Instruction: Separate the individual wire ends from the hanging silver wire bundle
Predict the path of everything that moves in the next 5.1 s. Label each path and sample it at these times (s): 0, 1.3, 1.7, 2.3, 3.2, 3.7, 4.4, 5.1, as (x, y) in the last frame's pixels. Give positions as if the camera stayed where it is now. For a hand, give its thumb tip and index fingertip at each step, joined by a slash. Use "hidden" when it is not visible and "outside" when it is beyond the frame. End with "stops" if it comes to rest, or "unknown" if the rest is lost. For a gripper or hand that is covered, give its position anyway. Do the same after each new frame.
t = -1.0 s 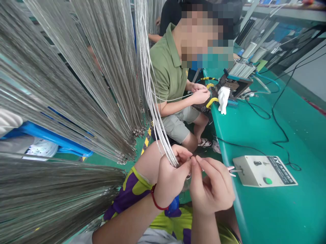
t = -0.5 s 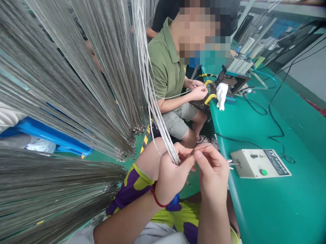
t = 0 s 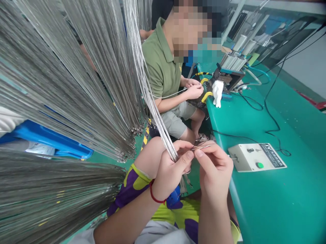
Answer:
bunch of silver cables: (162, 130) (159, 130) (160, 132) (159, 134) (157, 134) (156, 134) (149, 134) (146, 136)
single silver cable with colored wire ends: (195, 148) (193, 146) (193, 147) (194, 151) (191, 153) (189, 151) (186, 152) (184, 149)
left hand: (193, 153)/(193, 149) (192, 150)/(190, 148) (192, 150)/(188, 150) (191, 153)/(189, 153) (188, 155)/(186, 155) (187, 152)/(185, 153) (185, 155)/(182, 155) (183, 152)/(183, 157)
right hand: (196, 151)/(198, 153) (197, 149)/(196, 150) (201, 145)/(199, 149) (202, 146)/(205, 157) (199, 152)/(200, 158) (197, 153)/(198, 157) (193, 150)/(193, 149) (190, 145)/(190, 148)

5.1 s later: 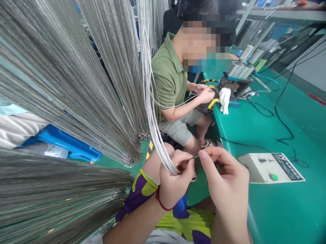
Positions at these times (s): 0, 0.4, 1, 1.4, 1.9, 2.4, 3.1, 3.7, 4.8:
bunch of silver cables: (158, 142) (156, 143) (160, 143) (162, 146) (164, 140) (159, 135) (163, 138) stops
single silver cable with colored wire ends: (195, 157) (195, 160) (198, 171) (196, 176) (192, 157) (191, 153) (196, 159) (194, 155) (194, 153)
left hand: (194, 159)/(194, 164) (193, 163)/(191, 163) (195, 174)/(192, 169) (196, 181)/(192, 178) (189, 161)/(188, 167) (188, 155)/(185, 158) (194, 163)/(189, 163) (194, 160)/(189, 160) (192, 157)/(189, 157)
right hand: (202, 153)/(201, 155) (202, 161)/(200, 157) (206, 171)/(202, 169) (201, 174)/(198, 173) (202, 158)/(196, 162) (198, 152)/(196, 156) (203, 152)/(204, 155) (199, 156)/(200, 162) (193, 157)/(193, 158)

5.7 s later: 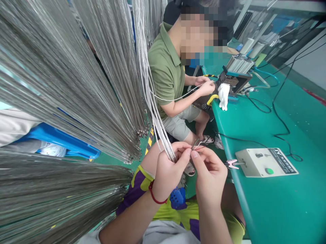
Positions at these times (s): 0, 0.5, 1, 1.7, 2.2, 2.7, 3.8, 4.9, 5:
bunch of silver cables: (163, 134) (164, 135) (167, 133) (171, 135) (168, 135) (168, 137) (175, 136) (170, 140) (169, 140)
single silver cable with colored wire ends: (193, 148) (194, 150) (197, 152) (198, 154) (199, 154) (200, 155) (199, 154) (196, 154) (193, 152)
left hand: (190, 149)/(191, 149) (191, 151)/(192, 150) (196, 153)/(195, 154) (199, 154)/(193, 156) (198, 154)/(198, 155) (199, 156)/(198, 154) (200, 153)/(199, 161) (191, 160)/(190, 164) (190, 157)/(189, 161)
right hand: (193, 152)/(194, 148) (194, 152)/(195, 151) (197, 152)/(197, 153) (197, 155)/(196, 158) (203, 154)/(202, 155) (200, 156)/(199, 154) (199, 156)/(200, 156) (230, 132)/(224, 133) (208, 143)/(203, 143)

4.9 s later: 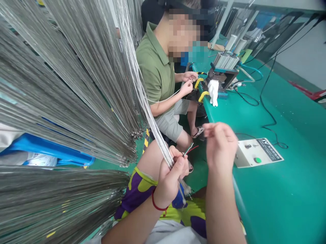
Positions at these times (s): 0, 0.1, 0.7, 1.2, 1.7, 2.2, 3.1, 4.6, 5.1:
single silver cable with colored wire ends: (186, 152) (184, 151) (183, 151) (184, 153) (186, 155) (186, 155) (192, 162) (185, 151) (191, 156)
left hand: (183, 158)/(182, 162) (181, 156)/(181, 160) (185, 155)/(182, 162) (184, 156)/(182, 161) (185, 158)/(183, 165) (186, 158)/(190, 162) (193, 165)/(194, 175) (184, 153)/(184, 161) (190, 156)/(191, 160)
right hand: (217, 128)/(212, 130) (198, 140)/(192, 141) (183, 156)/(182, 153) (185, 154)/(186, 157) (188, 152)/(187, 156) (187, 150)/(189, 156) (199, 153)/(194, 157) (185, 156)/(187, 157) (195, 155)/(196, 163)

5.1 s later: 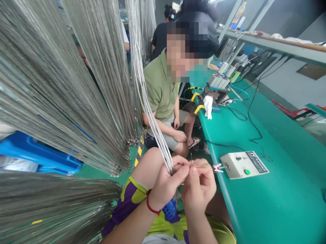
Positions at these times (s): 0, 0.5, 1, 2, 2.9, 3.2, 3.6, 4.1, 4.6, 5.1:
bunch of silver cables: (162, 144) (163, 145) (161, 146) (161, 151) (166, 151) (168, 150) (167, 148) (168, 149) (168, 153) (166, 151)
single silver cable with colored wire ends: (190, 165) (190, 167) (187, 161) (191, 171) (194, 169) (192, 168) (192, 167) (193, 166) (197, 177) (198, 169)
left hand: (190, 165)/(190, 169) (186, 166)/(187, 170) (189, 163)/(185, 166) (189, 170)/(188, 176) (188, 168)/(193, 179) (189, 166)/(192, 175) (190, 164)/(192, 173) (190, 165)/(189, 176) (194, 175)/(192, 186) (188, 167)/(189, 176)
right hand: (195, 164)/(195, 172) (215, 144)/(215, 155) (188, 161)/(187, 164) (193, 167)/(195, 176) (228, 151)/(225, 156) (191, 171)/(190, 167) (190, 168)/(190, 166) (193, 163)/(194, 171) (203, 166)/(206, 176) (221, 153)/(219, 159)

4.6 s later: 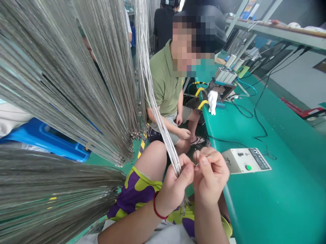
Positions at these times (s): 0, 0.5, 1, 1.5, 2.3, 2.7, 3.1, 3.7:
bunch of silver cables: (169, 146) (168, 144) (166, 143) (167, 141) (154, 130) (160, 130) (155, 138) (150, 130)
single silver cable with colored wire ends: (196, 165) (196, 158) (193, 160) (197, 159) (179, 141) (179, 137) (174, 99) (174, 99)
single silver cable with colored wire ends: hidden hidden hidden hidden hidden hidden (188, 152) (180, 150)
left hand: (193, 166)/(191, 177) (188, 159)/(189, 168) (195, 162)/(188, 166) (193, 163)/(188, 170) (168, 140)/(176, 143) (177, 159)/(181, 157) (175, 148)/(175, 148) (177, 144)/(177, 152)
right hand: (203, 159)/(205, 168) (221, 146)/(219, 153) (193, 159)/(193, 166) (208, 143)/(205, 149) (191, 127)/(187, 135) (192, 125)/(188, 132) (190, 126)/(188, 127) (189, 143)/(181, 155)

